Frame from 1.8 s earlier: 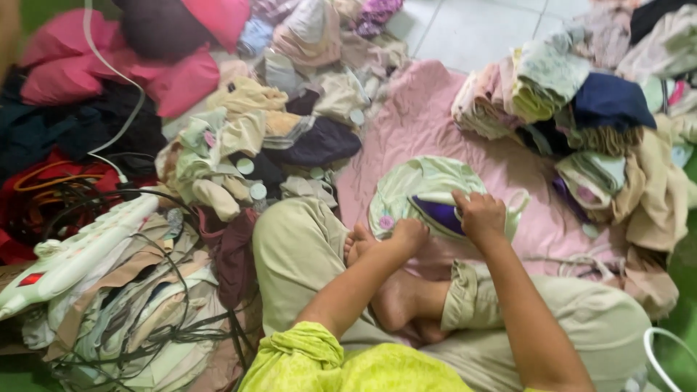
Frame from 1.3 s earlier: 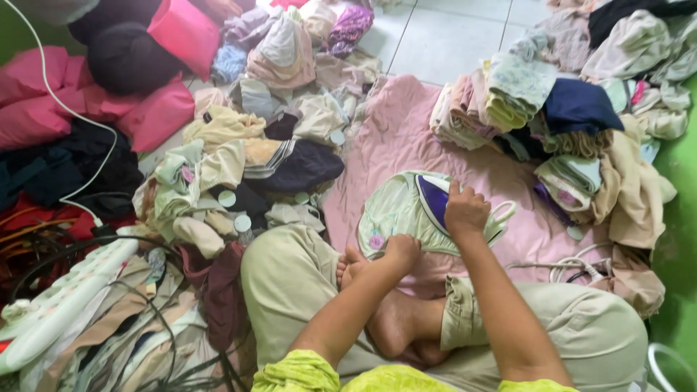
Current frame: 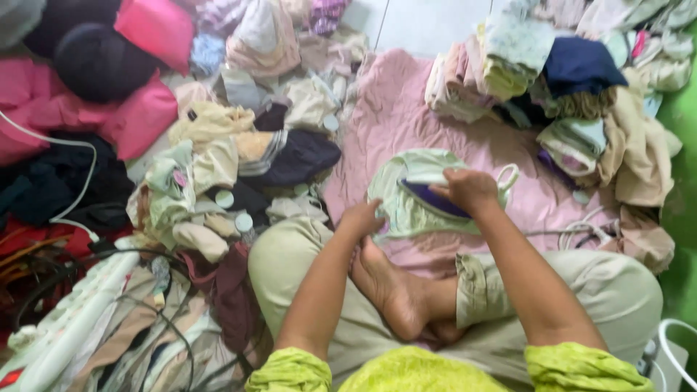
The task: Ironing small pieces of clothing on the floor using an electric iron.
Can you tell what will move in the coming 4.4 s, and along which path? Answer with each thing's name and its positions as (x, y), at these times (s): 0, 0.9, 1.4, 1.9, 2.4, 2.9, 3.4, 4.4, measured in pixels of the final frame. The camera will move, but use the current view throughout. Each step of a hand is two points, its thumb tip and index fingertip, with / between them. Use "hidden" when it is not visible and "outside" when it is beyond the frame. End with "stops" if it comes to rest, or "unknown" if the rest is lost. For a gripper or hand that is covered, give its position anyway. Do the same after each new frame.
purple and white electric iron: (446, 195) (432, 225) (467, 210) (469, 210) (467, 213) (448, 204) (451, 184) (473, 205)
left hand: (383, 218)/(380, 203) (369, 212)/(369, 202) (370, 217)/(370, 209) (381, 217)/(368, 203) (380, 218)/(363, 207) (371, 218)/(363, 212) (368, 217)/(361, 209) (378, 220)/(367, 211)
right hand: (434, 190)/(455, 178) (415, 227)/(436, 212) (457, 193)/(483, 196) (460, 192)/(485, 197) (456, 197)/(483, 199) (436, 196)/(461, 190) (441, 167)/(463, 168) (465, 194)/(489, 195)

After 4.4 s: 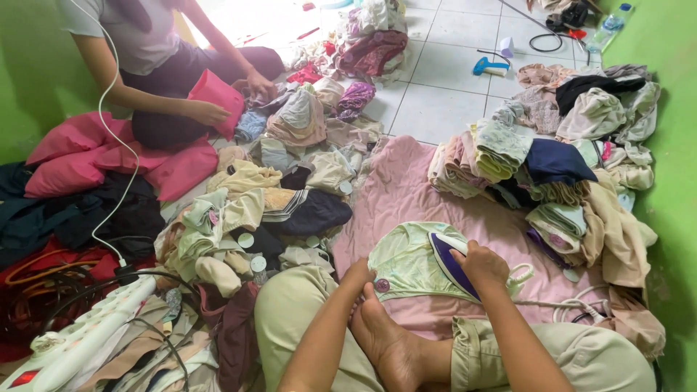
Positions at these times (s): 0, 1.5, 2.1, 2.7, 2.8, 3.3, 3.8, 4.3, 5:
purple and white electric iron: (460, 262) (460, 262) (450, 253) (440, 257) (448, 262) (526, 269) (526, 270) (527, 270) (515, 266)
right hand: (452, 252)/(474, 255) (451, 250)/(474, 253) (441, 240)/(465, 243) (429, 252)/(447, 243) (436, 258)/(456, 248) (519, 251)/(540, 262) (518, 253)/(542, 259) (520, 253)/(542, 260) (506, 251)/(529, 255)

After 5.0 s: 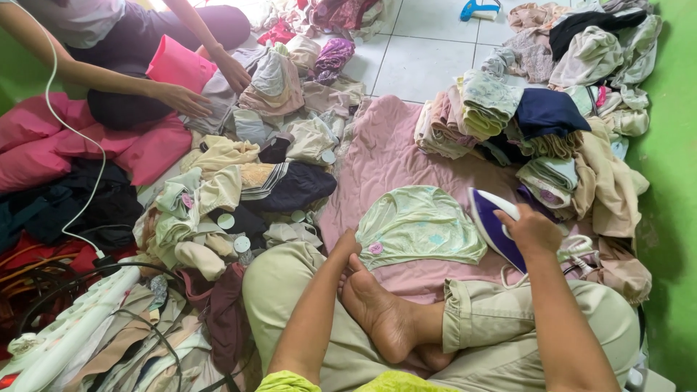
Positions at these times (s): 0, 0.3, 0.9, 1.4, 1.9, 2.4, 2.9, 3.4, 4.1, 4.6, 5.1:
purple and white electric iron: (505, 226) (437, 246) (431, 216) (427, 222) (413, 215) (404, 224) (436, 215) (414, 238) (521, 232) (528, 230) (535, 234)
pale green patterned underwear: (419, 226) (413, 224) (400, 228) (399, 228) (395, 229) (401, 222) (400, 226) (405, 223) (412, 228) (416, 225) (420, 226)
left hand: (359, 243)/(352, 237) (359, 246)/(353, 236) (353, 247)/(348, 236) (354, 250)/(346, 235) (357, 244)/(350, 235) (350, 231)/(346, 233) (348, 233)/(345, 235) (352, 234)/(347, 234) (356, 244)/(346, 236) (370, 247)/(350, 231) (371, 260)/(366, 254)
right hand: (496, 212)/(519, 214) (425, 245)/(441, 231) (423, 202)/(441, 204) (416, 221)/(433, 212) (401, 208)/(423, 204) (393, 223)/(408, 211) (423, 210)/(445, 203) (399, 243)/(415, 228) (516, 215)/(536, 223) (504, 209)/(508, 207) (476, 266)/(471, 258)

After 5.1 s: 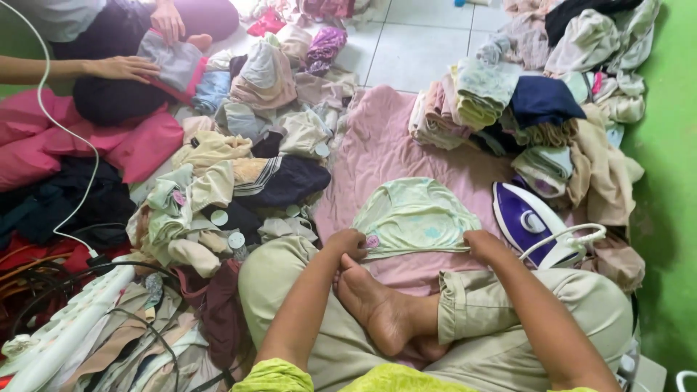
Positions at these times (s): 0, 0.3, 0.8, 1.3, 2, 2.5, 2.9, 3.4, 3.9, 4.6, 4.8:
purple and white electric iron: (531, 224) (531, 224) (531, 224) (531, 224) (531, 224) (531, 224) (531, 224) (521, 218) (431, 227) (412, 195) (407, 194)
pale green patterned underwear: (415, 218) (414, 218) (414, 215) (424, 227) (405, 205) (407, 207) (405, 211) (412, 212) (401, 207) (389, 213) (384, 212)
left hand: (366, 253)/(361, 247) (364, 261)/(361, 249) (357, 239)/(352, 231) (355, 192)/(352, 191) (363, 240)/(355, 229) (365, 247)/(358, 237) (363, 245)/(358, 241) (360, 238)/(345, 228) (356, 235)/(346, 230) (354, 233)/(344, 228) (357, 226)/(345, 226)
right hand: (471, 256)/(466, 248) (471, 245)/(468, 244) (478, 243)/(469, 240) (521, 198)/(506, 190) (470, 240)/(462, 238) (468, 248)/(465, 245) (472, 226)/(473, 224) (520, 203)/(533, 203) (426, 223)/(425, 209) (406, 186)/(415, 175) (402, 188)/(409, 175)

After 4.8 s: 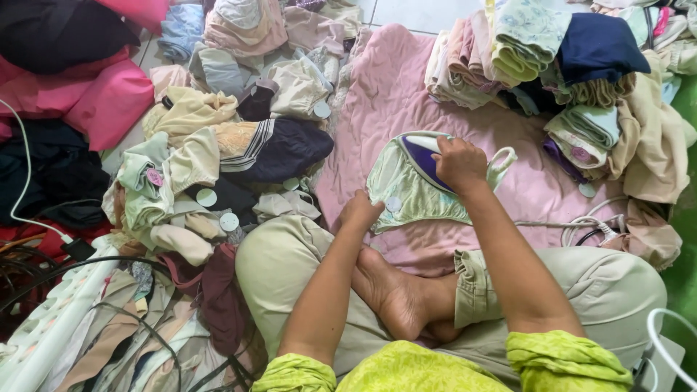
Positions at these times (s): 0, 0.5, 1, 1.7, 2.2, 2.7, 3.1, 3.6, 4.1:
purple and white electric iron: (438, 162) (448, 171) (440, 179) (457, 178) (423, 210) (460, 191) (448, 164) (521, 188) (563, 199)
pale green patterned underwear: (412, 185) (415, 191) (413, 189) (414, 187) (426, 181) (416, 188) (414, 188) (433, 183) (437, 187)
right hand: (434, 157)/(443, 141) (445, 164)/(456, 153) (434, 172)/(447, 160) (452, 163)/(468, 159) (414, 215)/(420, 197) (453, 181)/(475, 178) (442, 151)/(458, 150) (518, 171)/(540, 168) (563, 183)/(585, 186)

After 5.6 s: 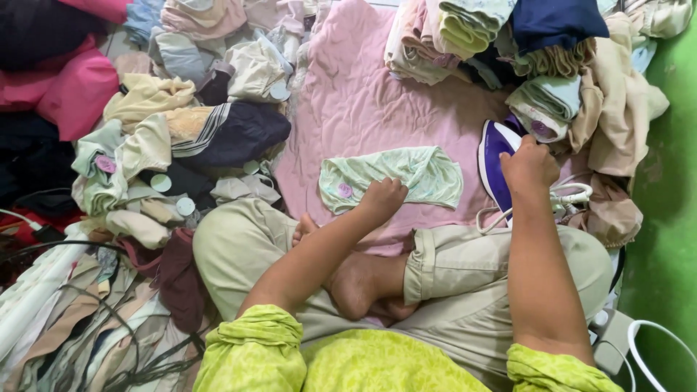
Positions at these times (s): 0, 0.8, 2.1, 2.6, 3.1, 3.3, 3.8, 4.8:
purple and white electric iron: (512, 169) (397, 175) (435, 163) (484, 174) (493, 177) (489, 172) (486, 163) (485, 162)
pale green patterned underwear: (393, 177) (375, 181) (379, 178) (385, 183) (396, 184) (393, 179) (391, 173) (414, 168)
left hand: (392, 192)/(397, 194) (317, 166)/(320, 160) (301, 174)/(300, 167) (309, 181)/(301, 168) (387, 189)/(389, 172) (388, 196)/(389, 187) (345, 185)/(319, 174) (397, 208)/(397, 191)
right hand: (507, 155)/(528, 149) (386, 174)/(391, 156) (428, 155)/(444, 146) (479, 161)/(501, 160) (487, 165)/(509, 162) (483, 159)/(502, 156) (481, 153)/(499, 148) (474, 148)/(498, 144)

